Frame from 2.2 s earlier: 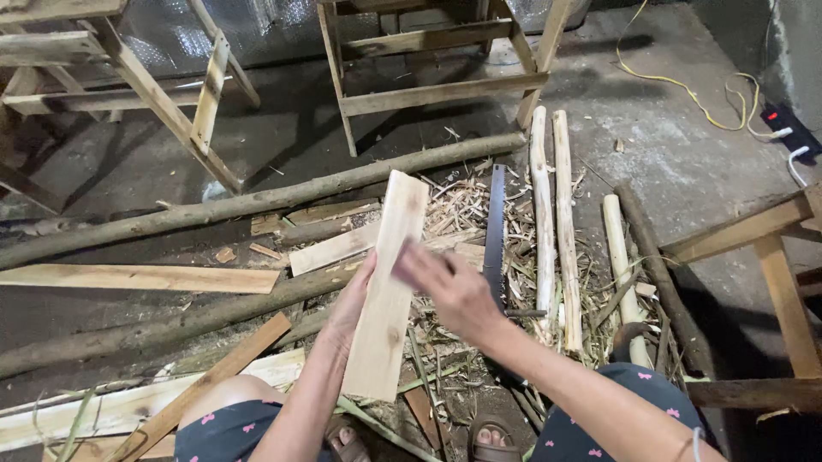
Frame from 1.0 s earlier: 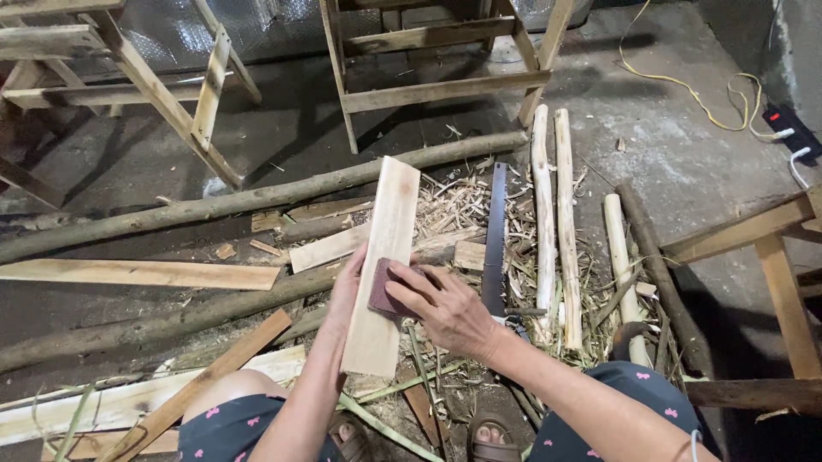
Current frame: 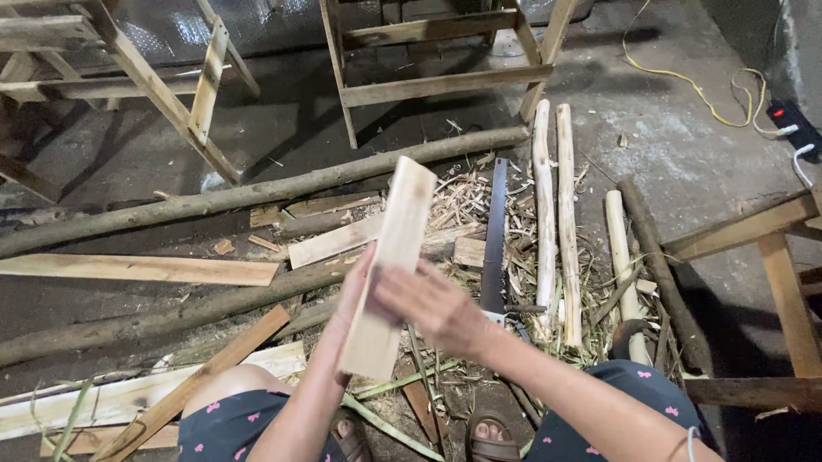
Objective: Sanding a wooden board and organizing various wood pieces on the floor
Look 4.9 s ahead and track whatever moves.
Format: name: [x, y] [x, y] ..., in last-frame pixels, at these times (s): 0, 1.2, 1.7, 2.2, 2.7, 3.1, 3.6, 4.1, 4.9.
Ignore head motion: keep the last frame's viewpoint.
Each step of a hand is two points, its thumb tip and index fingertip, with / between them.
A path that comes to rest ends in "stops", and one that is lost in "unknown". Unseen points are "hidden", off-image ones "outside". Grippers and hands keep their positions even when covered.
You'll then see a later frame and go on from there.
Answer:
short pale wooden board: [389, 268] [397, 269] [390, 271] [395, 266] [396, 271] [397, 270] [395, 258] [405, 272] [407, 280]
maroon sandpaper piece: [389, 293] [387, 301] [366, 363] [367, 364] [367, 367] [370, 364] [400, 292] [436, 230] [452, 219]
left hand: [368, 246]/[405, 254] [385, 244]/[402, 244] [373, 234]/[415, 236] [387, 251]/[417, 244] [400, 267]/[413, 241] [401, 264]/[414, 240] [367, 231]/[415, 242] [382, 242]/[415, 250] [391, 241]/[433, 263]
right hand: [407, 298]/[373, 286] [383, 311]/[371, 286] [385, 374]/[358, 361] [386, 374]/[356, 363] [386, 378]/[358, 369] [387, 377]/[362, 368] [419, 307]/[385, 296] [452, 240]/[425, 222] [471, 248]/[442, 209]

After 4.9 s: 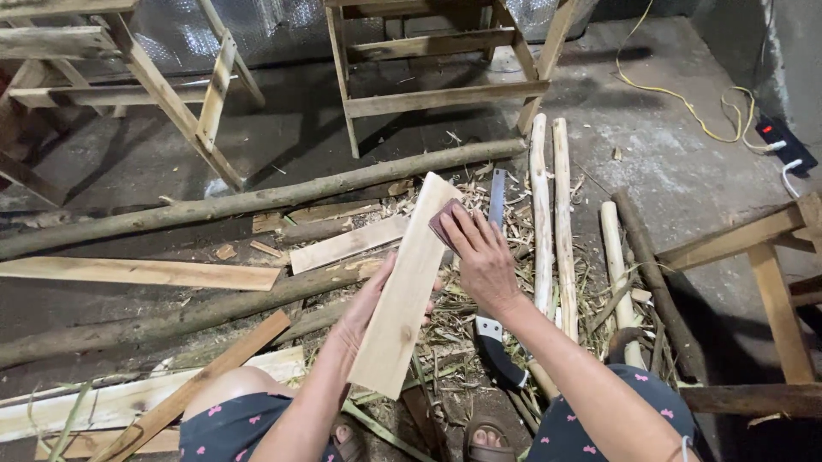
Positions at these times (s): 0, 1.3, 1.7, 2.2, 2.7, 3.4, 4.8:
short pale wooden board: [408, 285] [396, 273] [396, 277] [398, 277] [406, 286] [409, 296] [409, 303]
maroon sandpaper piece: [452, 226] [412, 276] [427, 259] [409, 288] [418, 250] [458, 216] [467, 214]
left hand: [394, 246]/[434, 269] [379, 246]/[409, 255] [379, 249]/[412, 260] [379, 252]/[409, 262] [391, 253]/[425, 273] [404, 251]/[441, 283] [406, 262]/[435, 291]
right hand: [470, 255]/[443, 216] [436, 291]/[404, 275] [441, 270]/[408, 253] [426, 291]/[390, 285] [427, 261]/[399, 244] [469, 223]/[445, 203] [479, 226]/[456, 192]

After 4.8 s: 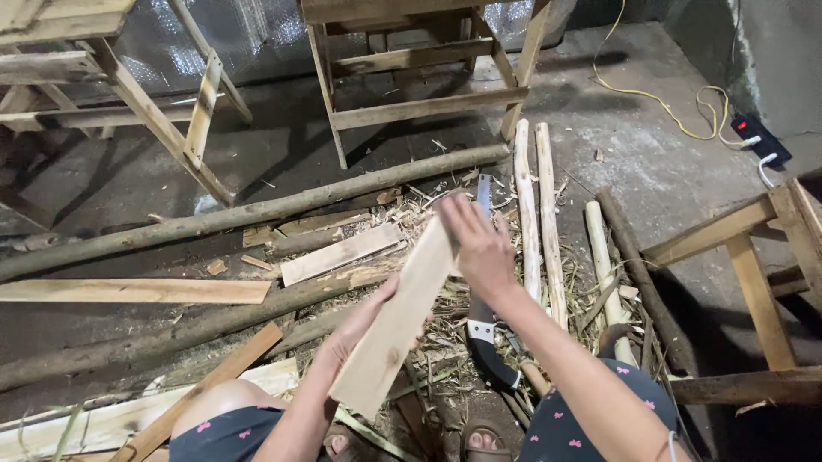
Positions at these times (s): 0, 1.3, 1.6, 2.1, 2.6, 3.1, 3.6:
short pale wooden board: [402, 308] [389, 285] [392, 292] [381, 290] [391, 297] stops
maroon sandpaper piece: [456, 218] [410, 275] [433, 242] [412, 264] [448, 216] [407, 276] [400, 277]
left hand: [397, 268]/[427, 295] [376, 257]/[391, 260] [379, 262]/[409, 277] [368, 262]/[384, 266] [381, 265]/[380, 262] [389, 281]/[393, 265] [394, 283]/[395, 258]
right hand: [467, 230]/[444, 197] [439, 283]/[393, 264] [438, 249]/[417, 228] [412, 257]/[397, 258] [457, 237]/[438, 212] [418, 300]/[388, 286] [426, 314]/[396, 276]

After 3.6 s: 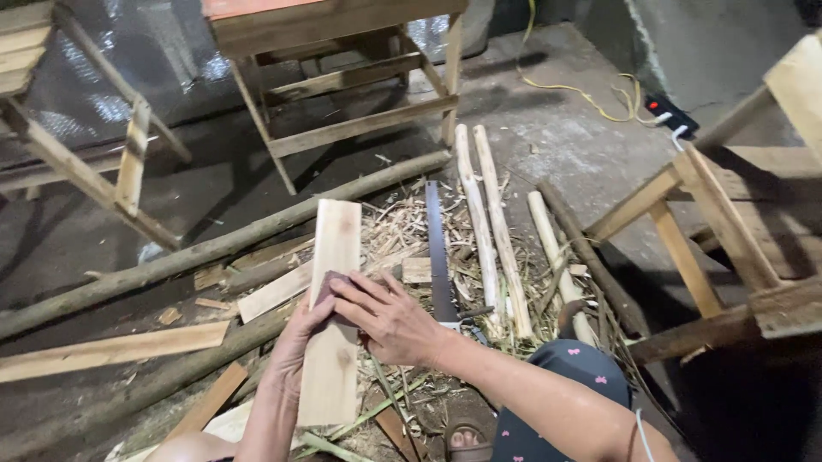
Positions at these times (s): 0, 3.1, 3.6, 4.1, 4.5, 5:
short pale wooden board: [333, 313] hidden hidden [276, 303] [303, 348] [319, 346]
maroon sandpaper piece: [337, 298] [281, 273] [283, 304] [285, 339] [335, 285] [362, 237]
right hand: [368, 331]/[331, 297] [301, 307]/[290, 288] unknown

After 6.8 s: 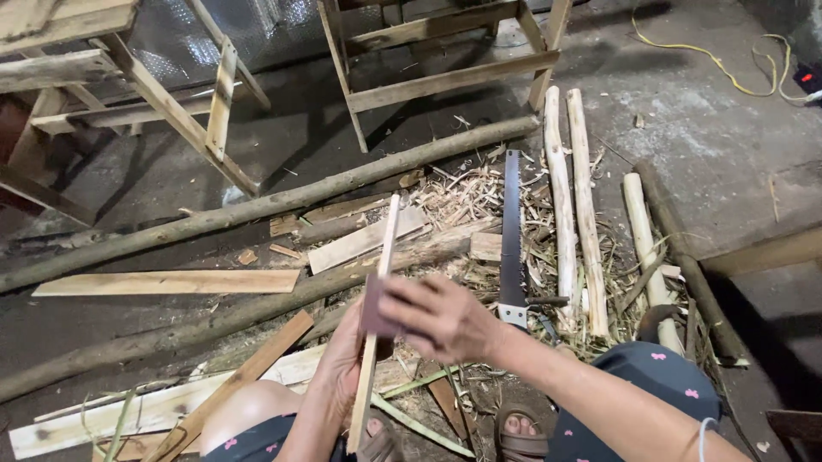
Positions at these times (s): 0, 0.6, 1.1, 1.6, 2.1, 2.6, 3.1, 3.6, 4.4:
short pale wooden board: [374, 321] [376, 322] [385, 332] [384, 337] [374, 333] [377, 341] [363, 328] [362, 334] [374, 325]
maroon sandpaper piece: [380, 305] [427, 216] [416, 229] [415, 224] [388, 282] [420, 238] [400, 275] [397, 291] [385, 312]
left hand: [370, 292]/[384, 285] [354, 289]/[406, 285] [370, 293]/[416, 297] [371, 294]/[418, 303] [359, 292]/[404, 294] [360, 295]/[398, 293] [344, 291]/[390, 289] [342, 292]/[386, 282] [356, 294]/[384, 295]
right hand: [407, 326]/[383, 298] [435, 245]/[430, 213] [416, 263]/[409, 233] [417, 253]/[415, 223] [407, 292]/[392, 262] [424, 269]/[414, 240] [419, 299]/[405, 271] [416, 300]/[402, 277] [410, 325]/[383, 300]

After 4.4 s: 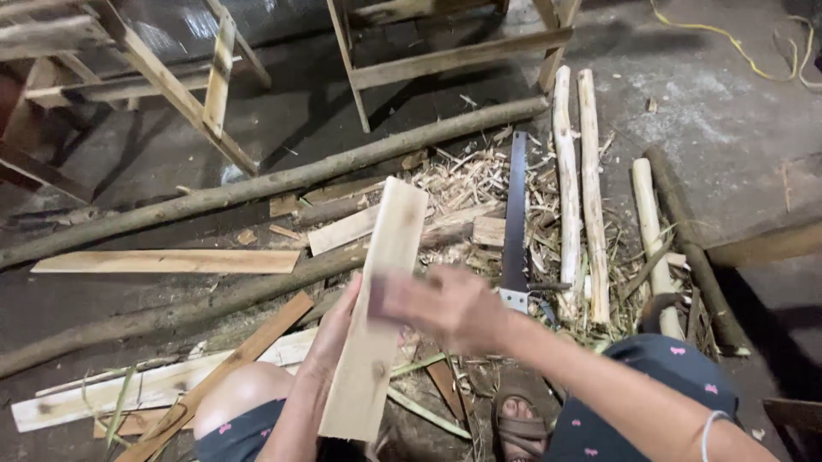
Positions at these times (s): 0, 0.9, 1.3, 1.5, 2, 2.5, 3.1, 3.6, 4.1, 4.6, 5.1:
short pale wooden board: [375, 311] [369, 307] [375, 314] [371, 310] [378, 312] [384, 326] [379, 318] [375, 312] [366, 288] [316, 261] [396, 320]
maroon sandpaper piece: [387, 298] [397, 283] [417, 230] [384, 309] [386, 280] [415, 216] [395, 264] [398, 272] [456, 212] [435, 272] [485, 215]
left hand: [357, 279]/[386, 280] [348, 276]/[382, 284] [350, 277]/[387, 284] [345, 273]/[382, 281] [351, 283]/[378, 286] [368, 281]/[400, 290] [361, 283]/[389, 285] [353, 276]/[389, 281] [355, 270]/[378, 260] [291, 273]/[318, 241] [360, 283]/[423, 271]
right hand: [412, 311]/[385, 286] [426, 297]/[396, 268] [430, 269]/[410, 235] [414, 299]/[381, 286] [404, 309]/[378, 286] [430, 247]/[410, 217] [419, 275]/[400, 254] [420, 302]/[395, 271] [466, 213]/[454, 207] [449, 263]/[434, 278] [503, 212]/[484, 217]

